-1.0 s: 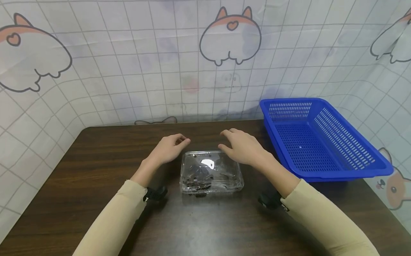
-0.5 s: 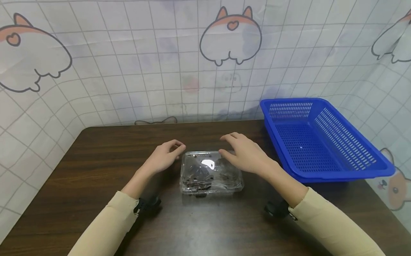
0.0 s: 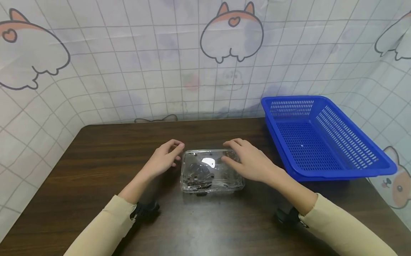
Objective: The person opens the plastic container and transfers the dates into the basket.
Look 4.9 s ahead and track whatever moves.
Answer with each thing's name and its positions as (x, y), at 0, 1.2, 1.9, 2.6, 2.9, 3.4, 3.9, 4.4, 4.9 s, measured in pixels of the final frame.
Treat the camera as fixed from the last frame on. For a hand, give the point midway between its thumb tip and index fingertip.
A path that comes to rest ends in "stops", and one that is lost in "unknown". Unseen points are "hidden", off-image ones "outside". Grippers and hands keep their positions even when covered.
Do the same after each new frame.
left hand: (184, 144) (184, 155) stops
right hand: (222, 151) (225, 173) (224, 172) (223, 169) (225, 170) (227, 169) (227, 168) (225, 164) (224, 160)

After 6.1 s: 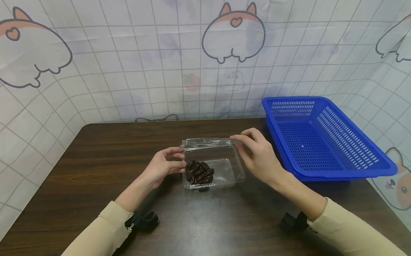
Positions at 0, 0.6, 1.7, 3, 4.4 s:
right hand: (231, 141) (235, 134) (234, 126) (230, 128) (231, 137)

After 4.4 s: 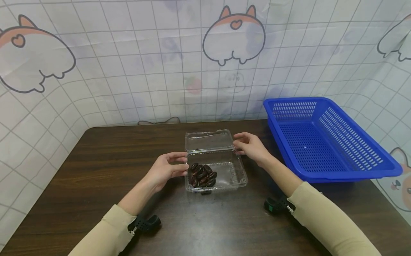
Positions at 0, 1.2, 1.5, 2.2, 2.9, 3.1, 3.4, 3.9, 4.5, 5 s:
dark brown date: (213, 175) (213, 175) (213, 175) (213, 175) (212, 175) (212, 175) (211, 174) (210, 171) (210, 166) (213, 160)
right hand: (233, 139) (222, 146) (217, 153) (214, 166) (215, 171) (214, 172) (213, 172) (211, 169) (210, 166) (213, 160)

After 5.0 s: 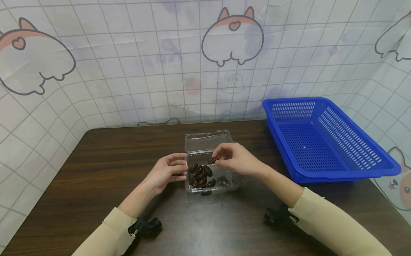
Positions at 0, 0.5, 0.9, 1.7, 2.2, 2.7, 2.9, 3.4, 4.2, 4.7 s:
dark brown date: (213, 161) (219, 157) (226, 155) (249, 146) (269, 138) (290, 135) (297, 136) (302, 140) (304, 163) (304, 163)
right hand: (213, 160) (220, 157) (227, 154) (249, 145) (268, 139) (288, 136) (294, 137) (301, 140) (307, 138) (310, 136)

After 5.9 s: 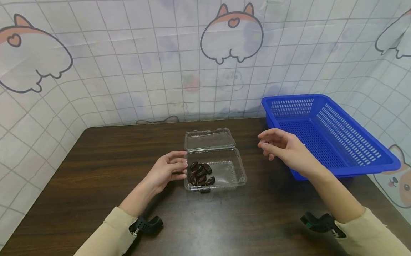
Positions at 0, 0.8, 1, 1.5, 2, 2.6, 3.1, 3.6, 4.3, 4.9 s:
dark brown date: (211, 181) (211, 181) (211, 181) (211, 181) (211, 181) (211, 181) (209, 182) (207, 182) (207, 175) (214, 162)
right hand: (258, 141) (227, 159) (223, 162) (215, 168) (209, 172) (209, 176) (211, 179) (209, 179) (209, 171) (215, 160)

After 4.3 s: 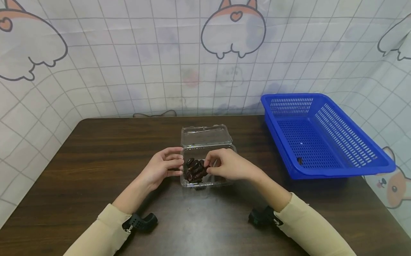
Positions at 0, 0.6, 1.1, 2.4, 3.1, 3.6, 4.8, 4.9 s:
dark brown date: (204, 172) (211, 159) (226, 146) (261, 135) (278, 131) (289, 132) hidden hidden
right hand: (206, 168) (212, 157) (227, 144) (262, 134) (280, 130) (290, 130) stops

